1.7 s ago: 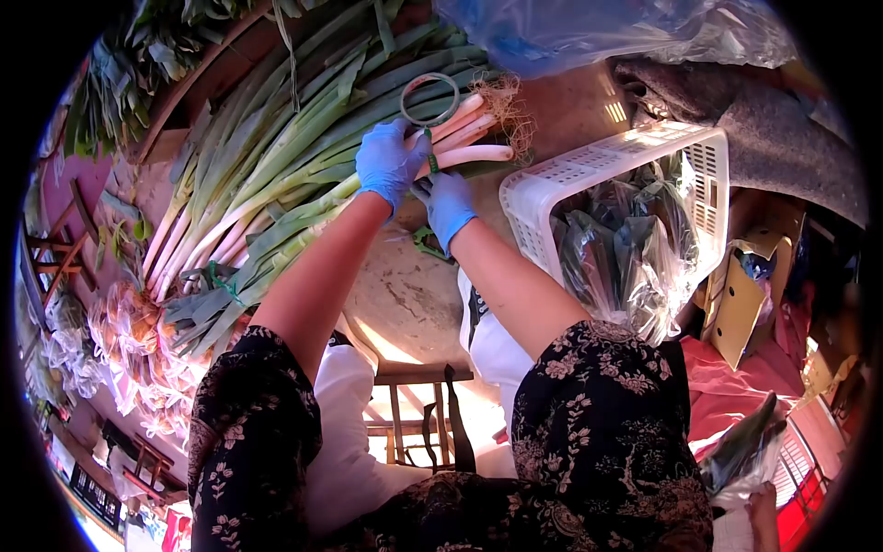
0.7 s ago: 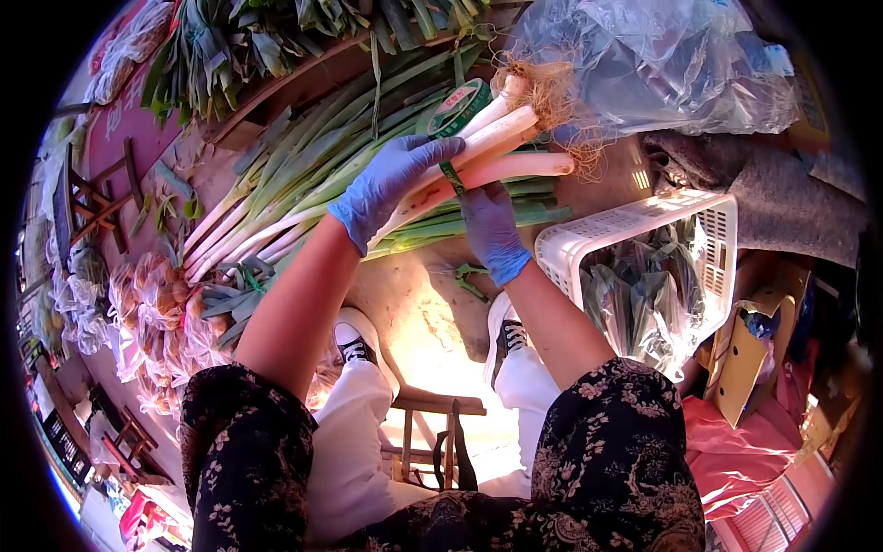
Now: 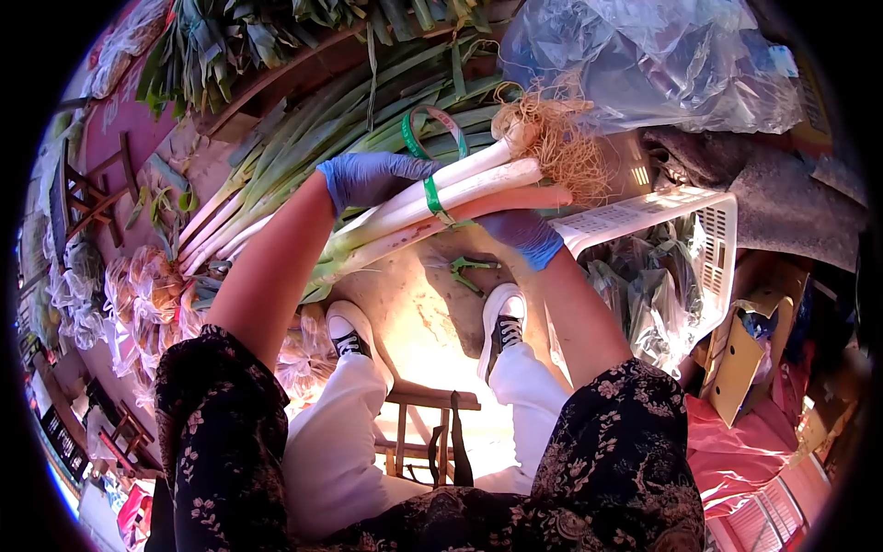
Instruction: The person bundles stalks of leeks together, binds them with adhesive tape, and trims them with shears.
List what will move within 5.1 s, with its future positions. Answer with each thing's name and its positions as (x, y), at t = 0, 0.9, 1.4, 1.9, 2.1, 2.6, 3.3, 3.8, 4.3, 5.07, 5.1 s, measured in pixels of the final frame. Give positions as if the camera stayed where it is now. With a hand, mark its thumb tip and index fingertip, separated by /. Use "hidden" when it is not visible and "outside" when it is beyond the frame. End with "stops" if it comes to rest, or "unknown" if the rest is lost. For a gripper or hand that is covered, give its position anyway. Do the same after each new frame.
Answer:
leek bundle tied with green tape: (345, 246) (341, 261) (344, 254) (351, 230) (362, 234) (359, 240) (345, 239) (346, 236) (363, 225) (386, 213) (386, 213)
roll of green tape: (435, 137) (441, 161) (468, 183) (458, 285) (454, 273) (439, 149) (454, 181) (463, 199) (436, 190) (415, 172) (415, 172)
left hand: (433, 169)/(450, 181) (442, 202)/(468, 200) (434, 182)/(454, 194) (438, 202)/(444, 179) (442, 224)/(451, 181) (458, 244)/(454, 191) (424, 208)/(433, 133) (410, 208)/(425, 135) (398, 171)/(402, 170) (404, 147)/(412, 145) (404, 147)/(410, 140)
right hand: (459, 207)/(450, 181) (539, 194)/(510, 176) (480, 211)/(472, 184) (469, 325)/(481, 313) (455, 316)/(480, 304) (423, 143)/(458, 150) (473, 245)/(497, 202) (459, 171)/(456, 151) (441, 194)/(433, 203) (475, 285)/(475, 265) (476, 285)/(476, 264)

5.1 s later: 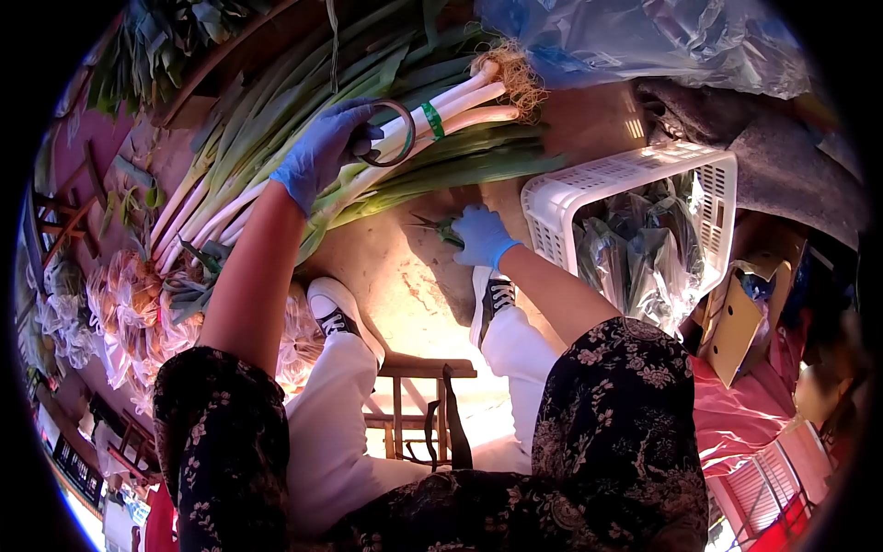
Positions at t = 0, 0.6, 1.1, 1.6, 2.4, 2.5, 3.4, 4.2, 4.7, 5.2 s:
leek bundle tied with green tape: (338, 190) (338, 190) (338, 190) (338, 190) (312, 213) (303, 222) (222, 277) (167, 289) (152, 320) (152, 320)
roll of green tape: (385, 132) (354, 172) (377, 222) (357, 237) (341, 269) (339, 302) (256, 304) (143, 312) (137, 312) (188, 248)
green-handled shears: (446, 228) (452, 220) (452, 207) (455, 183) (426, 137) (388, 170) (291, 314) (164, 320) (239, 260) (243, 209)
small handful of leeks: hidden hidden hidden hidden hidden hidden hidden (249, 189) (249, 189) (279, 162)
left hand: (369, 105)/(378, 97) (348, 153)/(366, 158) (402, 193)/(418, 214) (391, 202)/(392, 222) (373, 243)/(373, 258) (366, 268)/(371, 284) (221, 300)/(223, 276) (138, 295)/(126, 282) (133, 308)/(139, 305) (187, 242)/(188, 240)
right hand: (463, 249)/(462, 227) (461, 244)/(436, 221) (461, 225)/(437, 203) (464, 211)/(452, 205) (427, 144)/(435, 120) (413, 174)/(407, 153) (362, 276)/(335, 249) (185, 330)/(186, 294) (262, 252)/(269, 237) (280, 183)/(272, 172)

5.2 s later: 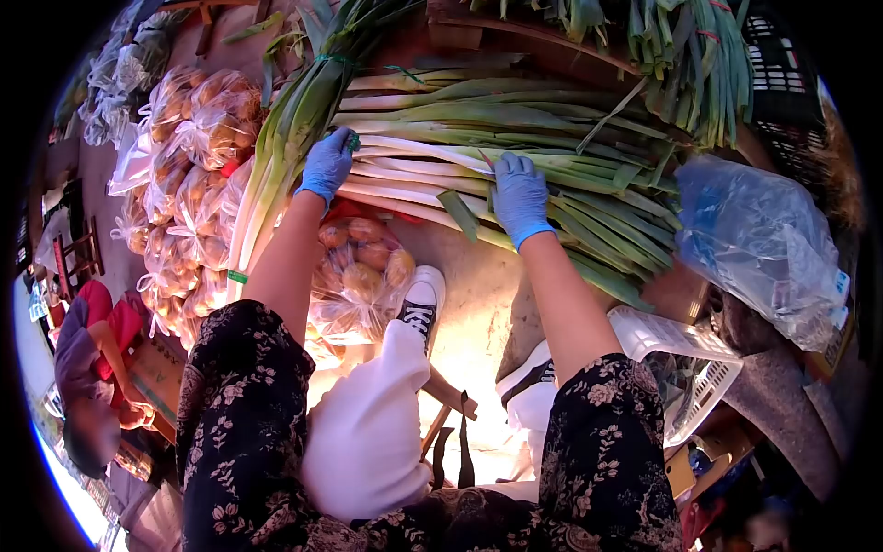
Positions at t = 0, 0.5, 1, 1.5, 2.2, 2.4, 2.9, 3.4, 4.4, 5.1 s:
roll of green tape: (349, 142) (273, 108) (248, 125) (376, 231) (410, 263) (433, 274) (434, 290) (427, 276) (411, 244) (406, 243)
green-handled shears: (494, 186) (515, 132) (434, 98) (460, 175) (460, 175) (460, 183) (470, 247) (473, 238) (474, 172) (482, 167)
small handful of leeks: (513, 166) (529, 132) (463, 101) (479, 114) stops
small handful of leeks: hidden (509, 173) (509, 173) (489, 182) (487, 181) (486, 193) (496, 192) (496, 192) (497, 178) (504, 181)
left hand: (355, 138)/(354, 136) (274, 102)/(276, 97) (243, 111)/(252, 111) (381, 206)/(389, 217) (417, 242)/(424, 253) (444, 257)/(448, 268) (446, 269)/(449, 282) (431, 251)/(435, 260) (417, 223)/(423, 234) (413, 224)/(424, 234)
right hand: (500, 181)/(502, 167) (514, 133)/(520, 116) (442, 101)/(439, 93) (467, 188)/(467, 173) (468, 183)/(466, 171) (464, 192)/(468, 177) (470, 251)/(471, 233) (473, 245)/(474, 227) (481, 175)/(483, 161) (485, 185)/(486, 168)

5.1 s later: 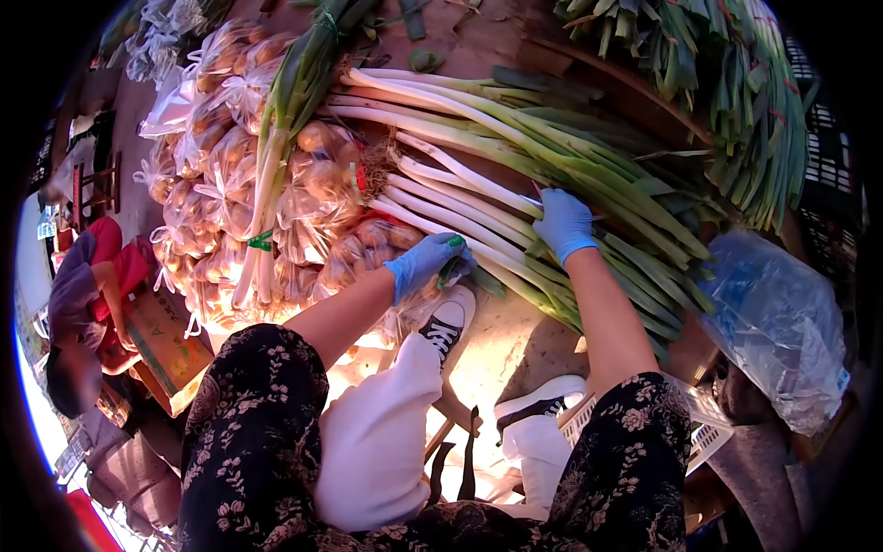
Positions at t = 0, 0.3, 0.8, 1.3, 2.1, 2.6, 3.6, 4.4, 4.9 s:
roll of green tape: (454, 262) (456, 230) (459, 210) (461, 298) (457, 241) (563, 244) (671, 288) (531, 230) (505, 206)
green-handled shears: (542, 200) (571, 213) hidden hidden (535, 247) (528, 321) (676, 410) (604, 300) (588, 317)
bunch of several untied leeks: (538, 262) (538, 262) (538, 262) (538, 262) (538, 262) (556, 279) (690, 324) (573, 241) (577, 239)
small handful of leeks: (559, 218) (592, 230) (538, 145) (530, 172) (530, 172) (530, 172) hidden hidden hidden
left hand: (465, 244)/(473, 257) (460, 206)/(473, 217) (465, 183)/(479, 193) (474, 287)/(477, 298) (465, 223)/(475, 228) (569, 243)/(571, 239) (683, 288)/(681, 281) (547, 217)/(549, 215) (520, 190)/(524, 198)
right hand: (542, 218)/(546, 201) (571, 232)/(580, 207) (517, 121)/(519, 116) (510, 219)/(512, 200) (525, 244)/(534, 226) (557, 311)/(546, 302) (703, 363)/(691, 339) (606, 246)/(608, 249) (594, 288)/(594, 293)

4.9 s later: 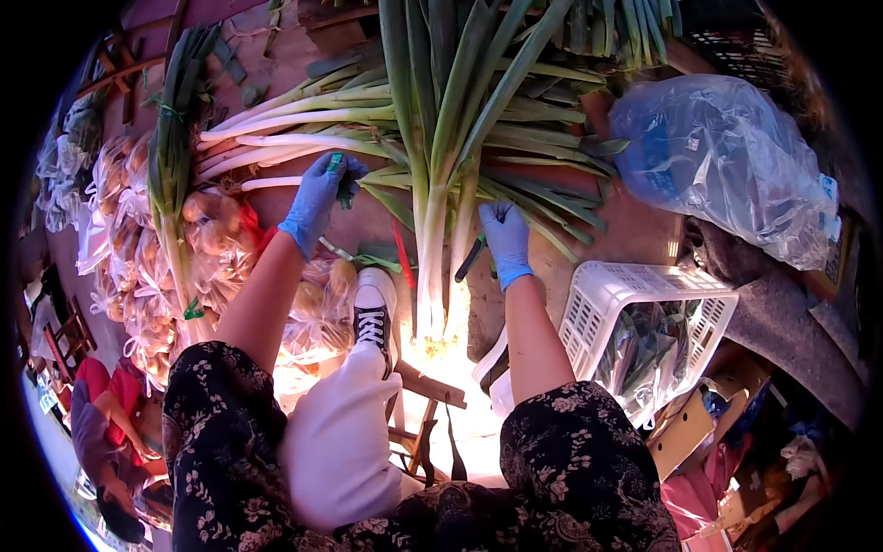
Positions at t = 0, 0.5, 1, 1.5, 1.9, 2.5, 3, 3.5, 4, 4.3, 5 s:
roll of green tape: (341, 181) (348, 191) (368, 207) (367, 193) (359, 217) (340, 176) (319, 136) (380, 103) (372, 108) (381, 107) hidden
bunch of several untied leeks: (441, 172) (438, 156) (438, 173) (438, 173) (438, 173) (438, 173) (438, 173) (448, 151) (416, 140) (425, 142) (410, 163)
single leek leaf: hidden hidden (434, 168) (452, 250) (397, 267) (443, 306) (361, 228) (361, 228) (361, 228) (361, 228) hidden
left hand: (345, 160)/(356, 164) (347, 168)/(357, 170) (369, 191)/(382, 193) (368, 177)/(379, 181) (358, 195)/(369, 200) (338, 147)/(348, 148) (322, 109)/(340, 118) (384, 89)/(393, 94) (391, 92)/(406, 87) (395, 97)/(409, 93) (387, 137)/(408, 136)
right hand: (482, 210)/(488, 215) (401, 201)/(403, 182) (449, 152)/(442, 146) (522, 252)/(519, 263) (425, 314)/(433, 318) (383, 357)/(395, 355) (344, 321)/(330, 284) (496, 92)/(495, 91) (398, 133)/(445, 84) (418, 83)/(460, 73) (399, 134)/(443, 111)

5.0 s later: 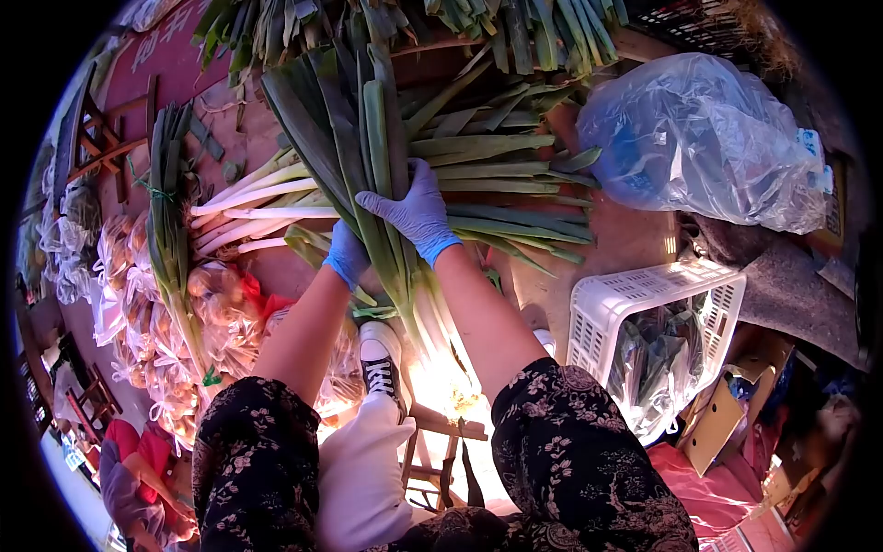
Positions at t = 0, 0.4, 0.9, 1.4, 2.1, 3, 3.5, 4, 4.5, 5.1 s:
roll of green tape: hidden hidden hidden (666, 351) (663, 347) (660, 330) (693, 381) (693, 354) (693, 341) (692, 323)
bunch of several untied leeks: (384, 221) (421, 284) (659, 540) (660, 377) (638, 377) (646, 376) (671, 357) (670, 345) (662, 353) (651, 340)
left hand: (358, 199)/(379, 193) (388, 245)/(422, 229) (719, 510)/(719, 474) (676, 350)/(671, 345) (672, 341)/(666, 339) (664, 336)/(662, 329) (684, 424)/(718, 371) (691, 377)/(703, 330) (673, 339)/(690, 317) (682, 347)/(695, 318)
right hand: (362, 200)/(403, 165) (417, 306)/(434, 209) outside/(729, 519) (698, 406)/(689, 373) (708, 368)/(699, 344) (710, 350)/(701, 328) (703, 331)/(693, 310) (679, 329)/(680, 320) (667, 372)/(671, 368) (669, 366)/(669, 360)

